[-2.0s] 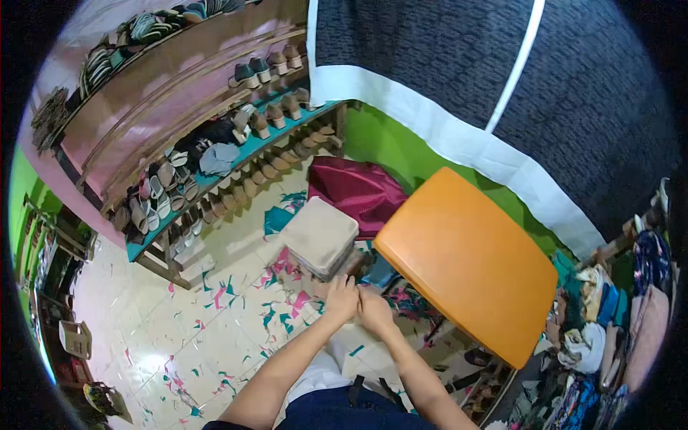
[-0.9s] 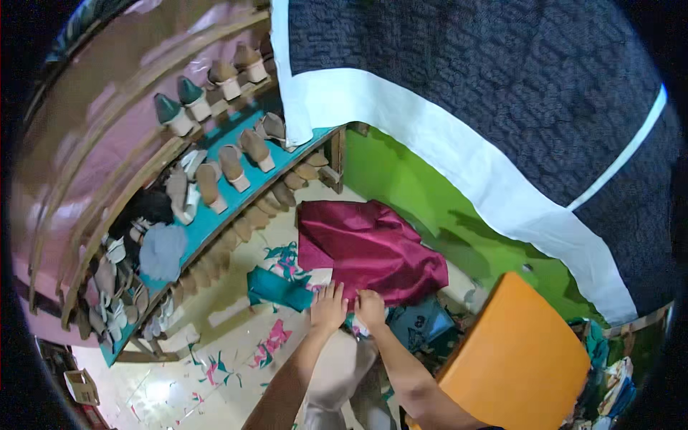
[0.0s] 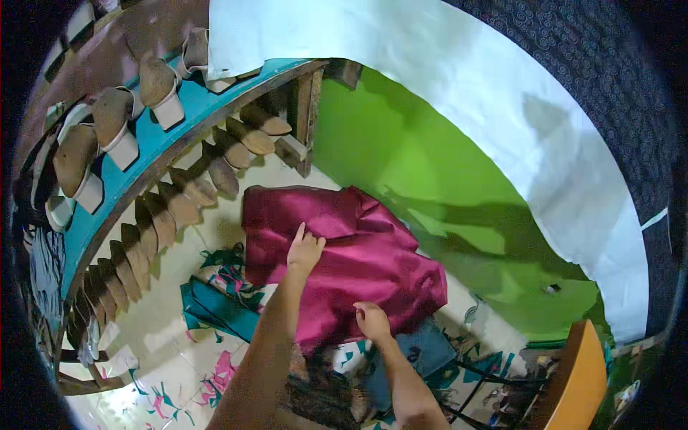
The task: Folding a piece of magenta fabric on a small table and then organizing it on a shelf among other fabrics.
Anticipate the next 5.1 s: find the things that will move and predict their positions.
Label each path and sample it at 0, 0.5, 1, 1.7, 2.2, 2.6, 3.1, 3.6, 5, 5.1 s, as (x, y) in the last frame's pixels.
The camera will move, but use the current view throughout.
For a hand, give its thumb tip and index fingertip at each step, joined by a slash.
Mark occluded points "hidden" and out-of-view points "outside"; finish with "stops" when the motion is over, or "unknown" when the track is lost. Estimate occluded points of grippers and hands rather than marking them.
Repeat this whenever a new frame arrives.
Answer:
magenta satin fabric: (342, 263) (349, 282) (450, 243) hidden hidden outside outside outside hidden hidden
left hand: (318, 248)/(316, 242) (364, 270)/(363, 267) (456, 237)/(492, 149) unknown
right hand: (358, 312)/(356, 304) (379, 281)/(392, 246) (555, 199)/(541, 175) unknown

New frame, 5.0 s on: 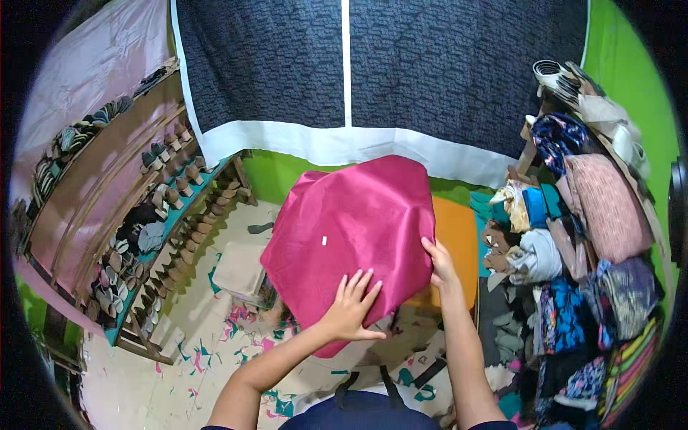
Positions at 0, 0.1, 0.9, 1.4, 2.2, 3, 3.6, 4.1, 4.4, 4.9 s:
magenta satin fabric: (355, 242) (346, 256) (363, 366) (388, 425) outside outside outside (252, 413) (286, 375) (373, 271)
left hand: (385, 332)/(382, 284) (361, 347)/(354, 303) outside outside outside outside outside (265, 413)/(265, 392) (250, 340)/(241, 322) (316, 202)/(309, 194)
right hand: (424, 239)/(416, 232) (416, 250)/(409, 243) (438, 407)/(440, 389) outside (434, 429)/(471, 427) outside outside (369, 399)/(379, 396) (378, 344)/(389, 333) (425, 208)/(422, 192)

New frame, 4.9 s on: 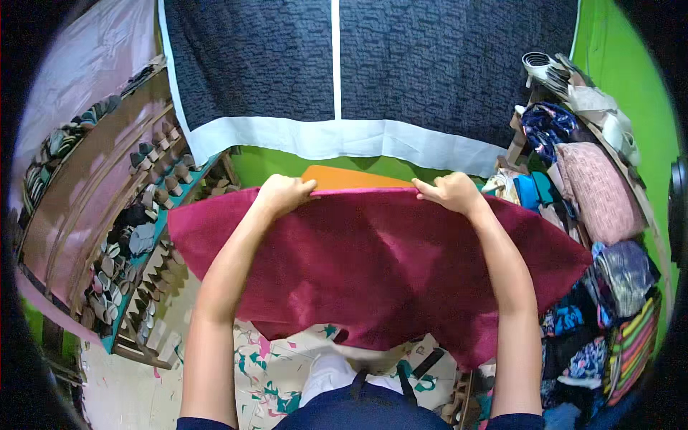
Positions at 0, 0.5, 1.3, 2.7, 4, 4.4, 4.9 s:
magenta satin fabric: (371, 263) (385, 207) (373, 201) (394, 207) (358, 232) (341, 231) (329, 233)
left hand: (311, 197)/(303, 188) (331, 142)/(330, 142) (379, 239)/(391, 227) (379, 243)/(392, 226) (364, 249)/(358, 234) (291, 253)/(283, 239) (248, 267)/(232, 260)
right hand: (420, 198)/(416, 183) (411, 152)/(405, 142) (416, 166)/(415, 161) (429, 241)/(427, 237) (384, 257)/(386, 242) (310, 259)/(310, 240) (260, 281)/(245, 271)

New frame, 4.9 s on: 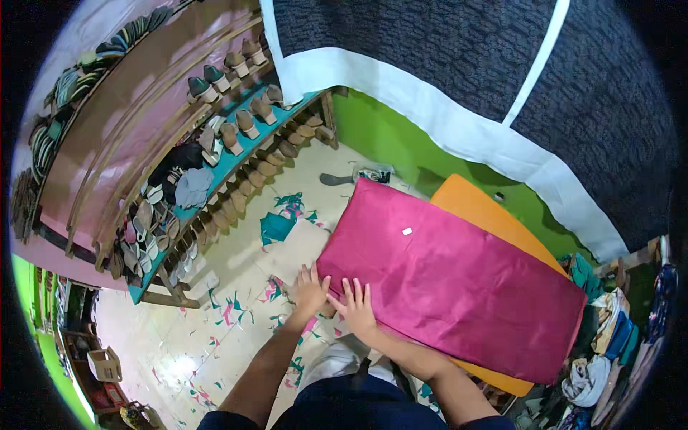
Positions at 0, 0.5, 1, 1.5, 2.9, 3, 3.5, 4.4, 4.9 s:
magenta satin fabric: (446, 279) (443, 280) (451, 283) (442, 277) (484, 291) (488, 295) (491, 301) (504, 302) (500, 302)
left hand: (329, 279)/(311, 261) (316, 273)/(320, 277) (321, 235)/(349, 234) (316, 227)/(337, 226) (446, 251)/(439, 228) (459, 262)/(454, 238) (389, 309)/(394, 296) (375, 313)/(383, 293) (412, 349)/(422, 338)
right hand: (342, 308)/(326, 293) (353, 290)/(355, 258) (357, 301)/(352, 269) (421, 218)/(432, 210) (450, 246)/(461, 233) (467, 252)/(477, 243) (482, 258)/(488, 252) (453, 314)/(456, 290) (466, 330)/(465, 311)

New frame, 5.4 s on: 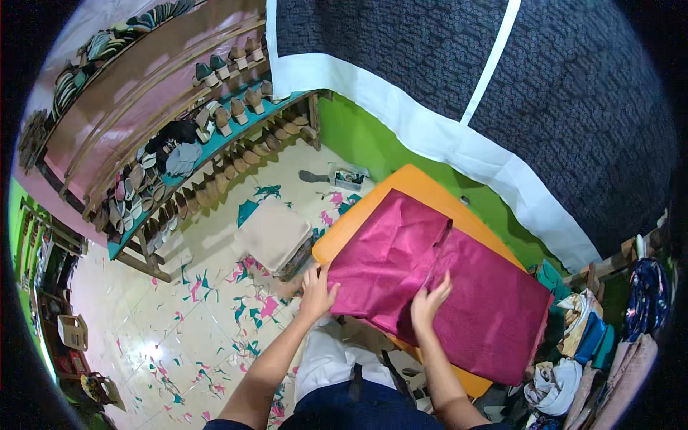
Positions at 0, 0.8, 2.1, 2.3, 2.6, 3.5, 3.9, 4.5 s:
magenta satin fabric: (441, 282) (421, 266) (467, 274) (486, 280) (496, 300) (488, 312) (487, 314) (464, 287)
left hand: (339, 282)/(333, 264) (351, 284)/(341, 279) (386, 283)/(378, 283) (435, 305)/(429, 303) (482, 299)/(482, 277) (459, 312)/(462, 289) (452, 270)/(444, 256) (397, 263)/(386, 264)
right hand: (424, 289)/(442, 270) (397, 181)/(406, 190) (423, 198)/(441, 209) (441, 212)/(456, 199) (498, 265)/(497, 246) unknown

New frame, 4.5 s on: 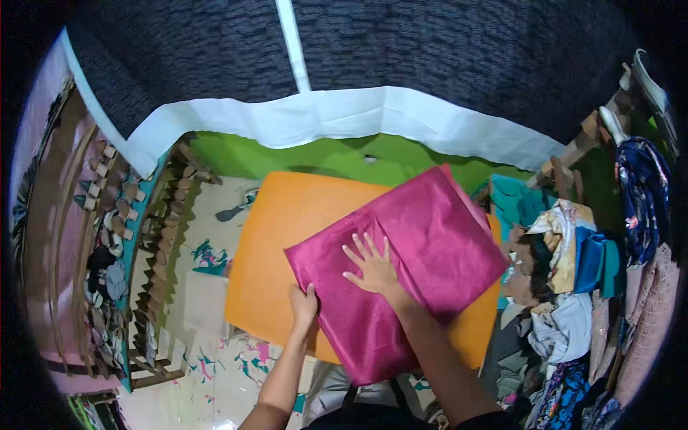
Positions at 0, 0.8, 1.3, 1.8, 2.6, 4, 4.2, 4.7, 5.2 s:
magenta satin fabric: (396, 269) (366, 266) (362, 283) (354, 333) (359, 314) (438, 294) (435, 298) (413, 311) (442, 353)
left hand: (310, 284)/(302, 288) (298, 317)/(310, 296) (288, 331)/(302, 314) (321, 325)/(307, 301) (341, 282)/(337, 257) (385, 284)/(381, 269) (394, 299)/(390, 288) (375, 302)/(377, 301) (391, 325)/(396, 317)
right hand: (341, 274)/(342, 245) (335, 351)/(347, 322) (367, 361)/(366, 343) (400, 329)/(401, 304) (383, 273)/(386, 252) (474, 305)/(479, 314) (467, 319)/(475, 325) (435, 343)/(442, 338) (429, 404)/(436, 390)

